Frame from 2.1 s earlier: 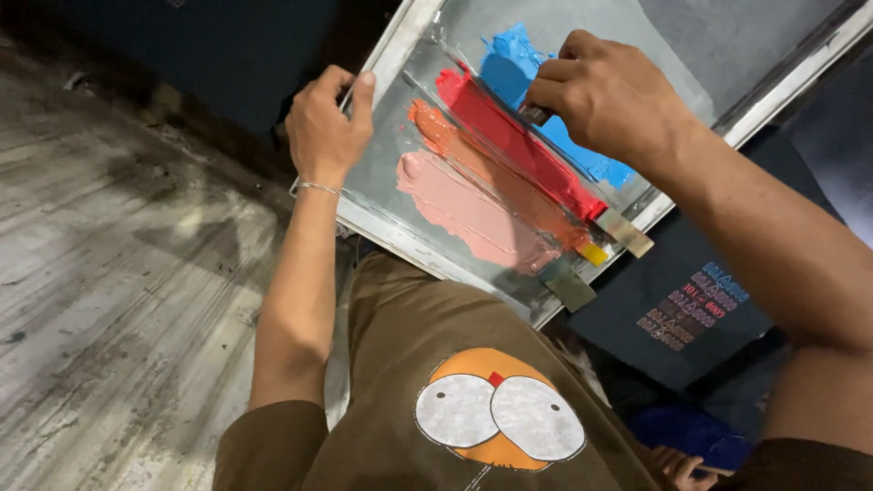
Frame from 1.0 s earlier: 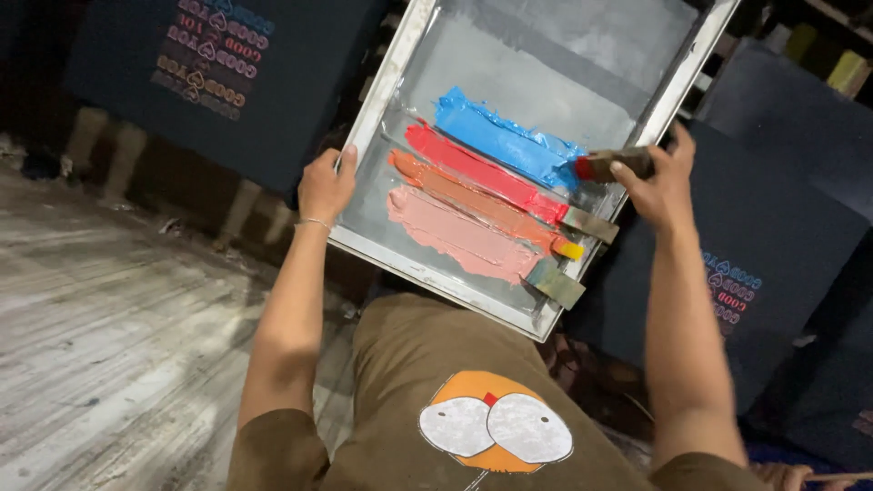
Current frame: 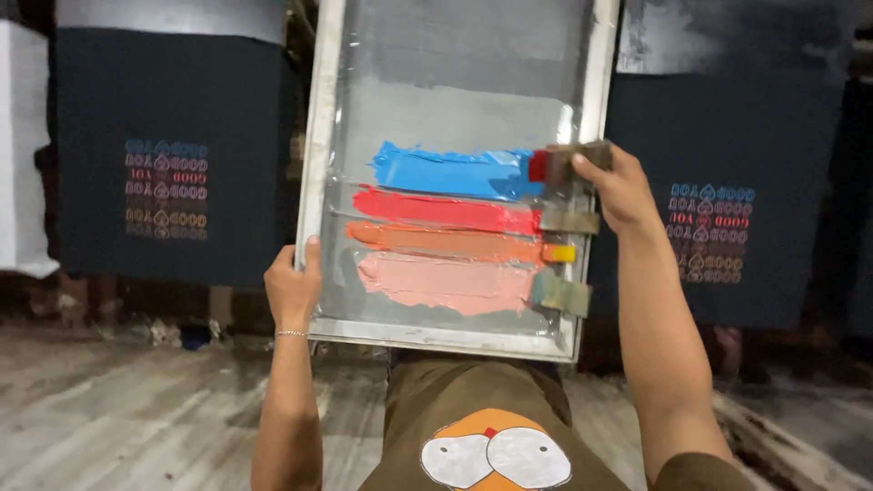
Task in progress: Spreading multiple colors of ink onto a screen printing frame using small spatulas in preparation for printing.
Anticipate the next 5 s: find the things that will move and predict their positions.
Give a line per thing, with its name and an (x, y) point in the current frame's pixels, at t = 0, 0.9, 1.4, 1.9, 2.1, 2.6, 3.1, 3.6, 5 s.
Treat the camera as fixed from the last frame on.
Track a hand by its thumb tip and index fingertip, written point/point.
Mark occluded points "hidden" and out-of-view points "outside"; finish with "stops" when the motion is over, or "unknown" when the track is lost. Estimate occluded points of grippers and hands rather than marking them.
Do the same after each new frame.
metal screen printing frame: (461, 136) (462, 138) (448, 140) (425, 143) (423, 146) (426, 147) (440, 149) (445, 150) (459, 146)
wide squeegee with red blade: (567, 164) (564, 165) (381, 179) (379, 166) (386, 166) (379, 187) (435, 189) (492, 192) (559, 174)
right hand: (565, 159)/(574, 145) (570, 162)/(589, 130) (391, 171)/(389, 169) (395, 161)/(399, 158) (404, 166)/(405, 162) (384, 174)/(385, 186) (445, 175)/(444, 186) (504, 179)/(497, 192) (566, 229)/(602, 220)

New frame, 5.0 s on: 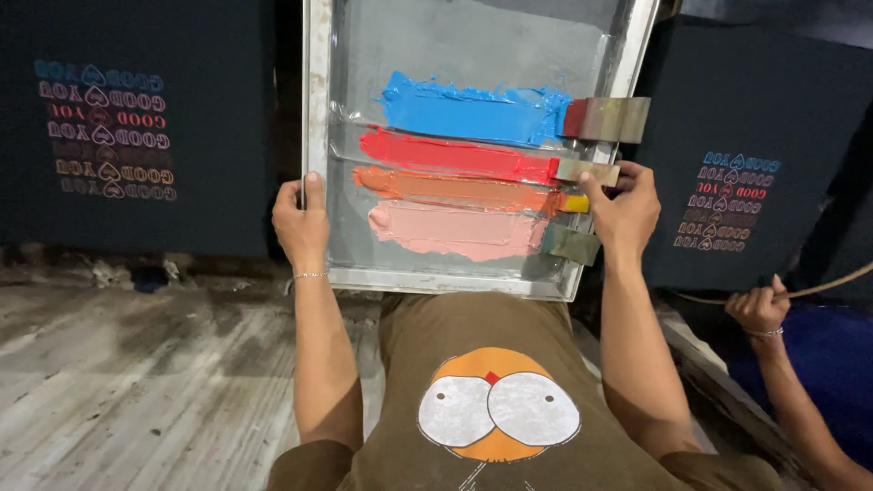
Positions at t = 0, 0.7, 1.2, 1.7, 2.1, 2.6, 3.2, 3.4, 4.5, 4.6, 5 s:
metal screen printing frame: (480, 75) (475, 80) (473, 78) (460, 74) (452, 78) (447, 81) (446, 87) (452, 84) (473, 85) stops
narrow wooden squeegee: (588, 172) (582, 172) (562, 168) (472, 146) (386, 167) (389, 165) (453, 174) (488, 172) (592, 175) stops
right hand: (588, 175)/(623, 165) (582, 174)/(594, 179) (561, 171)/(577, 178) (474, 155)/(484, 138) (388, 158)/(407, 153) (417, 138)/(408, 159) (497, 147)/(466, 170) (527, 155)/(498, 169) (593, 171)/(622, 165) (598, 176)/(630, 172) (574, 206)/(589, 210)

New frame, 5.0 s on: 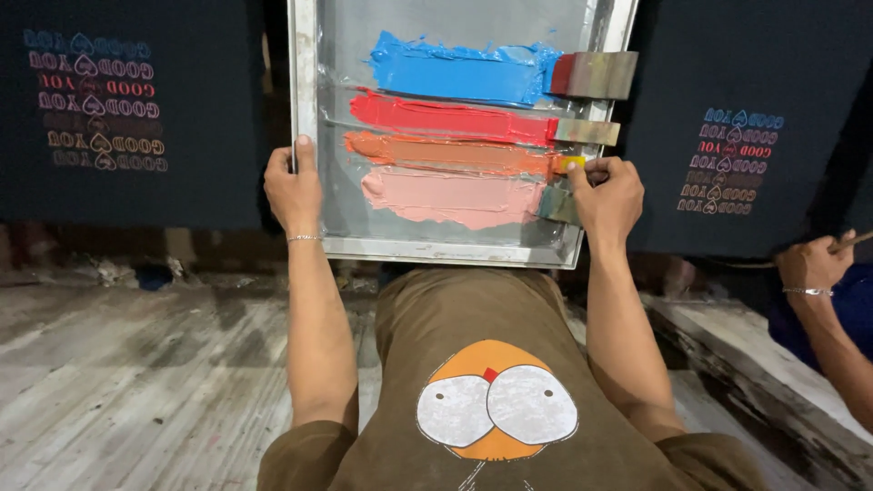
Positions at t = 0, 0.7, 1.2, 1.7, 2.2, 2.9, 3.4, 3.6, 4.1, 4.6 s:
metal screen printing frame: (461, 44) (427, 43) (426, 48) (438, 52) (437, 46) (454, 44) (464, 50) (464, 47) (459, 52) (438, 44)
small yellow spatula: (570, 165) (373, 165) (409, 162) (499, 166) (393, 163) (514, 166) (568, 173) stops
squeegee with green blade: (558, 206) (558, 206) (558, 206) (558, 206) (558, 206) (558, 206) (558, 206) (558, 206) (559, 207) (444, 199)
right hand: (571, 169)/(587, 173) (363, 136)/(372, 156) (414, 164)/(419, 162) (510, 164)/(496, 171) (390, 143)/(399, 152) (515, 156)/(513, 168) (575, 182)/(583, 166) (578, 177)/(592, 166) (580, 226)/(590, 223) (445, 207)/(433, 197)

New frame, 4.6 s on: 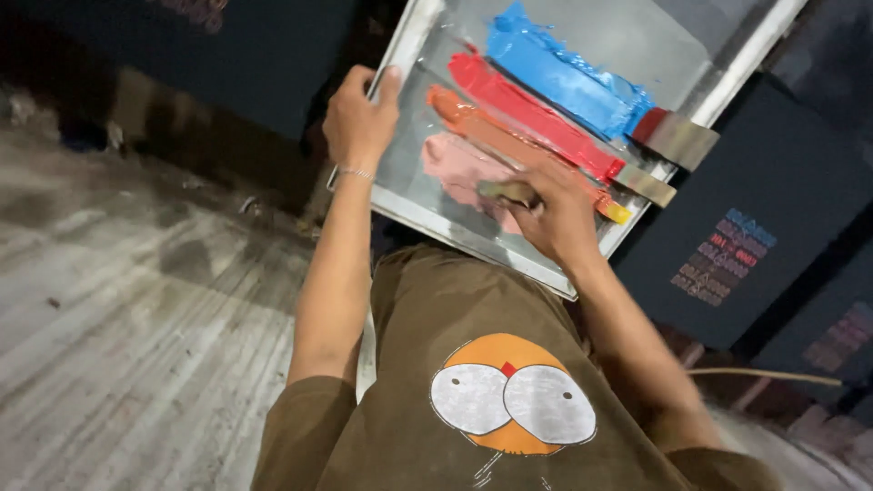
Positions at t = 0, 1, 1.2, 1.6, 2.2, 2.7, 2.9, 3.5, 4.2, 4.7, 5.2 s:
metal screen printing frame: (580, 44) (580, 77) (584, 69) (610, 40) (595, 32) (611, 31) (598, 33) (615, 33) (609, 32) (600, 46) (582, 46)
squeegee with green blade: (507, 192) (539, 218) (552, 224) (582, 244) (589, 244) (592, 245) (586, 245) (595, 248) (610, 263) (485, 176) (454, 171)
left hand: (392, 72)/(380, 87) (395, 73)/(373, 77) (393, 72)/(380, 83) (394, 69)/(378, 74) (365, 59)/(362, 87) (400, 76)/(388, 87) (394, 78)/(378, 93) (389, 58)/(368, 80) (391, 61)/(369, 58) (413, 55)/(395, 74) (413, 50)/(392, 73)
right hand: (512, 202)/(508, 187) (567, 216)/(532, 220) (575, 221)/(546, 226) (580, 247)/(595, 243) (597, 243)/(605, 240) (598, 252)/(606, 251) (591, 248)/(600, 246) (601, 246)/(609, 243) (613, 263)/(617, 261) (478, 171)/(490, 169) (463, 153)/(457, 164)

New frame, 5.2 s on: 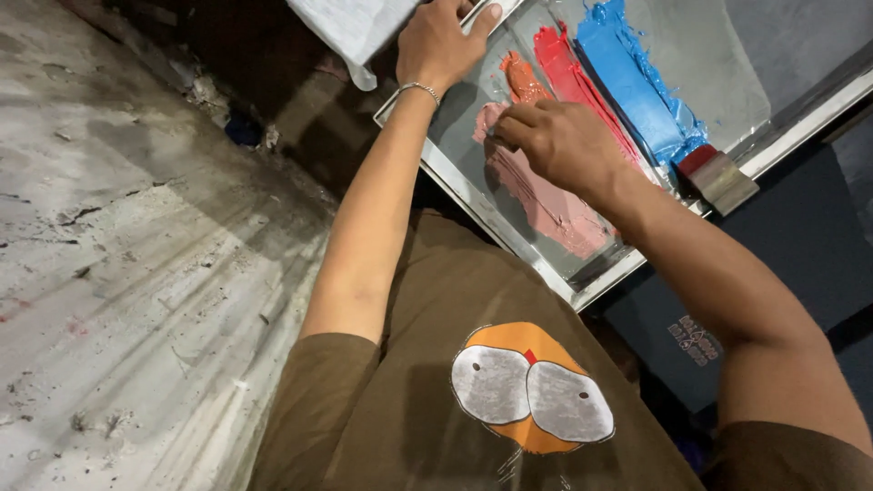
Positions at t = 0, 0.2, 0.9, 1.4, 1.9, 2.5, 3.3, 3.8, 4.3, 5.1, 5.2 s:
metal screen printing frame: (662, 55) (664, 63) (674, 78) (656, 63) (643, 70) (656, 67) (674, 42) (667, 63) stops
small yellow spatula: (645, 240) (645, 240) (645, 240) (645, 240) (645, 240) (642, 236) (536, 91) (557, 132) (607, 192) (573, 143) (587, 162)
squeegee with green blade: (499, 140) (514, 148) (587, 224) (614, 258) (622, 266) (615, 260) stops
left hand: (495, 9)/(464, 28) (494, 10)/(461, 8) (498, 11)/(472, 23) (479, 12)/(462, 21) (477, 11)/(457, 27) (485, 9)/(467, 25) (496, 5)/(469, 17) (494, 13)/(462, 15) (494, 12)/(467, 17) stops
right hand: (513, 126)/(505, 135) (533, 139)/(519, 150) (602, 230)/(583, 224) (602, 256)/(616, 254) (620, 265)/(650, 272) (640, 245)/(660, 247) (557, 64)/(548, 85) (563, 136)/(562, 139) (621, 194)/(606, 193) (591, 138)/(593, 156) (614, 161)/(596, 169)

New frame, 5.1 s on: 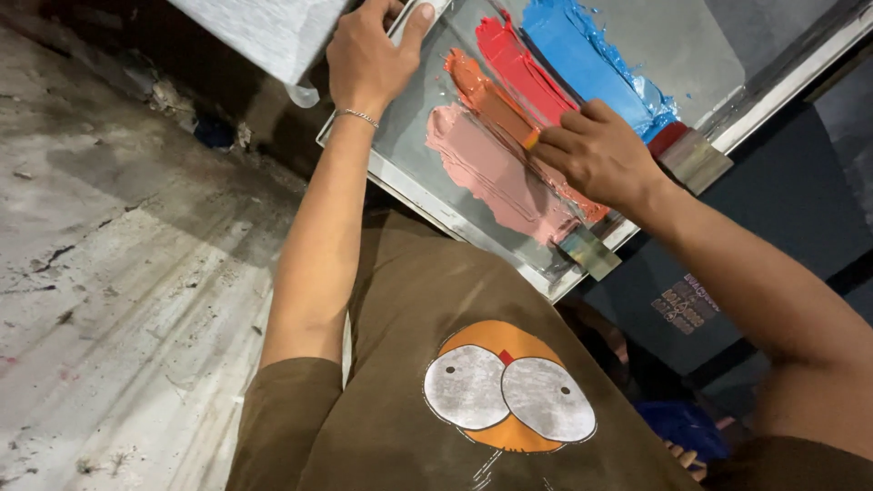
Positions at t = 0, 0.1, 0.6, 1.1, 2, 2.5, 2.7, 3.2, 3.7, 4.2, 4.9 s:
metal screen printing frame: (625, 44) (628, 48) (636, 48) (612, 42) (635, 28) (625, 18) (629, 23) (628, 39) (635, 43) (622, 41) (649, 15)
wide squeegee with red blade: (690, 157) (690, 157) (690, 157) (690, 157) (690, 157) (690, 157) (690, 157) (690, 157) (690, 157) (695, 157) (565, 34)
narrow wooden squeegee: (651, 199) (651, 199) (651, 199) (651, 199) (601, 113) (512, 56) (537, 87) (608, 162) (657, 199) stops
small yellow spatula: (532, 139) (550, 156) (613, 209) (617, 224) stops
right hand: (550, 133)/(553, 152) (577, 154)/(559, 163) (611, 215)/(612, 200) (624, 232)/(640, 235) (587, 122)/(613, 102) (545, 46)/(523, 62) (570, 76)/(549, 95) (643, 169)/(610, 162) (646, 202)/(675, 197) (699, 171)/(745, 179) (593, 0)/(566, 18)

